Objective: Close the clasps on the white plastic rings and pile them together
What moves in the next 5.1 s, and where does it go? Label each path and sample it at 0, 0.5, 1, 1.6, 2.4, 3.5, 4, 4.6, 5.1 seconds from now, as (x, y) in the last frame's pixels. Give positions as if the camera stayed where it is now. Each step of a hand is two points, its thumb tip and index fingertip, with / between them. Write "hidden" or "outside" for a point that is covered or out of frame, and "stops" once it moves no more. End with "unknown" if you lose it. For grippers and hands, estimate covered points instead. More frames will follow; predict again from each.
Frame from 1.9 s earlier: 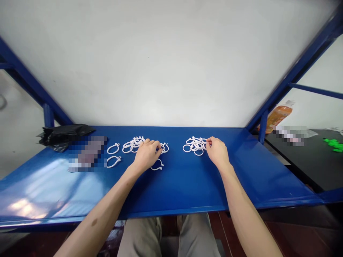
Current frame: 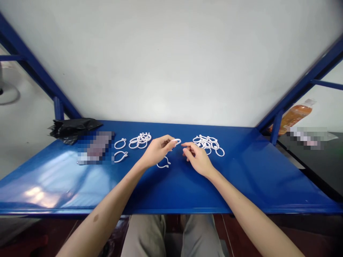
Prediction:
white plastic ring: (175, 142) (183, 147) (181, 152) (217, 145) hidden hidden hidden hidden hidden
white plastic ring: hidden hidden hidden (162, 147) (168, 141) (182, 151) (213, 143) hidden hidden
white plastic ring: (169, 146) (169, 146) (169, 146) (169, 146) (169, 146) (169, 146) (169, 146) (167, 150) (180, 150)
left hand: (177, 141)/(176, 146) (179, 147)/(180, 146) (178, 147)/(179, 150) (162, 146)/(166, 144) (166, 138)/(168, 138) (179, 148)/(182, 146) (163, 145)/(165, 142) (164, 146)/(164, 144) (177, 147)/(177, 148)
right hand: (184, 149)/(181, 147) (187, 145)/(188, 144) (184, 152)/(182, 153) (218, 142)/(215, 142) (212, 138)/(209, 138) (187, 149)/(183, 149) (214, 140)/(212, 138) (208, 139)/(206, 137) (183, 150)/(182, 148)

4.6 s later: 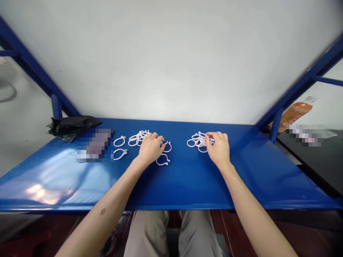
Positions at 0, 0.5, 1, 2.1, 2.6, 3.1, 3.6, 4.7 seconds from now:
white plastic ring: (167, 147) (180, 147) (180, 153) (197, 141) hidden hidden hidden hidden
white plastic ring: (156, 142) (156, 142) (156, 142) hidden (157, 145) (167, 144) (179, 146) (196, 142)
left hand: (164, 143)/(164, 142) (176, 144)/(177, 146) (174, 152)/(179, 155) (164, 138)/(167, 136) (157, 142)/(158, 140) (161, 142)/(162, 143) (174, 143)/(173, 145) (176, 147)/(177, 145)
right hand: (208, 136)/(205, 135) (182, 148)/(182, 145) (185, 153)/(181, 158) (195, 142)/(192, 142) (200, 142)/(196, 141) (200, 142)/(197, 142) (183, 149)/(183, 145) (198, 141)/(193, 139)

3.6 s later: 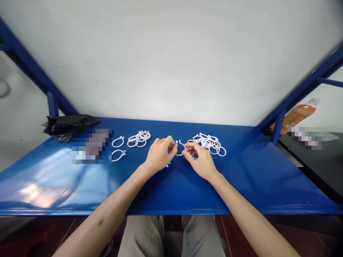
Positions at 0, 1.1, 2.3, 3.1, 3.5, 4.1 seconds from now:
white plastic ring: (180, 148) (198, 145) hidden hidden hidden hidden
white plastic ring: (164, 163) (164, 163) (174, 154) (181, 155) (182, 157) (189, 152)
left hand: (175, 145)/(173, 147) (176, 149)/(178, 147) (169, 150)/(168, 151) (179, 149)/(177, 155) (177, 152)/(178, 157) (175, 143)/(174, 146)
right hand: (184, 151)/(184, 147) (199, 143)/(194, 141) (201, 142)/(199, 145) (184, 152)/(183, 156) (185, 155)/(182, 160) (190, 148)/(184, 146)

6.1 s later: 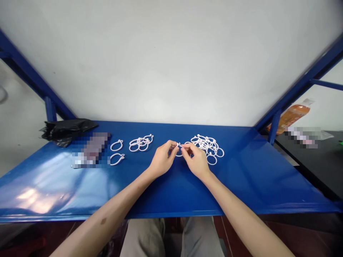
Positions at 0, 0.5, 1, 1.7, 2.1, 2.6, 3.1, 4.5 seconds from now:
white plastic ring: (179, 150) (180, 153) (219, 143) hidden hidden hidden hidden hidden
white plastic ring: hidden hidden hidden hidden (159, 150) (166, 151) (167, 156) (173, 150)
left hand: (177, 147)/(178, 147) (178, 151)/(178, 154) (151, 143)/(150, 142) (149, 136)/(151, 131) (155, 141)/(158, 139) (162, 145)/(165, 144) (159, 144)/(162, 143) (174, 145)/(172, 145)
right hand: (183, 148)/(181, 148) (183, 153)/(178, 153) (222, 140)/(220, 137) (221, 151)/(219, 149) (219, 145)/(216, 143) (168, 157)/(166, 153) (164, 163)/(170, 160) (177, 150)/(175, 150)

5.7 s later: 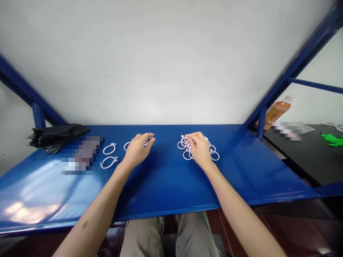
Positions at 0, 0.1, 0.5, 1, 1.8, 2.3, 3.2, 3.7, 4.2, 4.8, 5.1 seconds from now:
white plastic ring: (186, 141) (201, 138) hidden hidden hidden hidden hidden hidden hidden hidden hidden
white plastic ring: hidden hidden hidden (143, 142) (157, 149) (163, 147) (163, 148) (163, 149) (182, 139) (186, 142) hidden
white plastic ring: hidden hidden hidden hidden (153, 150) (155, 151) (155, 151) (155, 151) (155, 151) (161, 153) (162, 149)
left hand: (154, 140)/(155, 136) (144, 142)/(148, 136) (145, 144)/(146, 143) (143, 138)/(142, 136) (156, 142)/(155, 143) (157, 145)/(159, 146) (163, 143)/(163, 138) (164, 145)/(163, 146) (157, 145)/(158, 142) (159, 148)/(156, 153) (161, 145)/(158, 149)
right hand: (188, 138)/(184, 137) (203, 134)/(200, 132) (213, 142)/(211, 142) (214, 140)/(212, 142) (161, 152)/(159, 152) (165, 147)/(165, 145) (166, 145)/(163, 144) (165, 148)/(165, 151) (184, 136)/(182, 137) (187, 137)/(185, 137) (168, 146)/(168, 144)

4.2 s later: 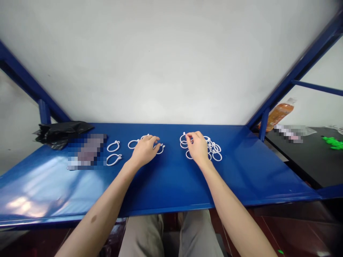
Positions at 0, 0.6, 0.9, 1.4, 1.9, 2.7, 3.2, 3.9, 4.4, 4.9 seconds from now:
white plastic ring: (159, 149) (164, 152) (167, 147) (168, 149) (191, 141) hidden hidden hidden hidden hidden
white plastic ring: (145, 138) (145, 138) (145, 138) (145, 138) (145, 138) (162, 150) (168, 145) (189, 139) hidden hidden
white plastic ring: (133, 144) (133, 144) (133, 144) (133, 144) (133, 144) (133, 144) (133, 144) (143, 145) (149, 146) (166, 147)
left hand: (160, 144)/(161, 141) (162, 147)/(159, 152) (164, 144)/(162, 148) (167, 145)/(166, 148) (152, 141)/(152, 139) (160, 146)/(159, 149) (166, 142)/(168, 142) (142, 139)/(142, 136) (146, 142)/(146, 143) (167, 142)/(167, 139)
right hand: (187, 136)/(185, 137) (190, 137)/(188, 137) (172, 145)/(171, 143) (171, 148)/(169, 150) (190, 138)/(187, 138) (182, 143)/(179, 144) (174, 146)/(171, 142) (190, 137)/(189, 136) (192, 135)/(192, 137) (170, 145)/(169, 143)

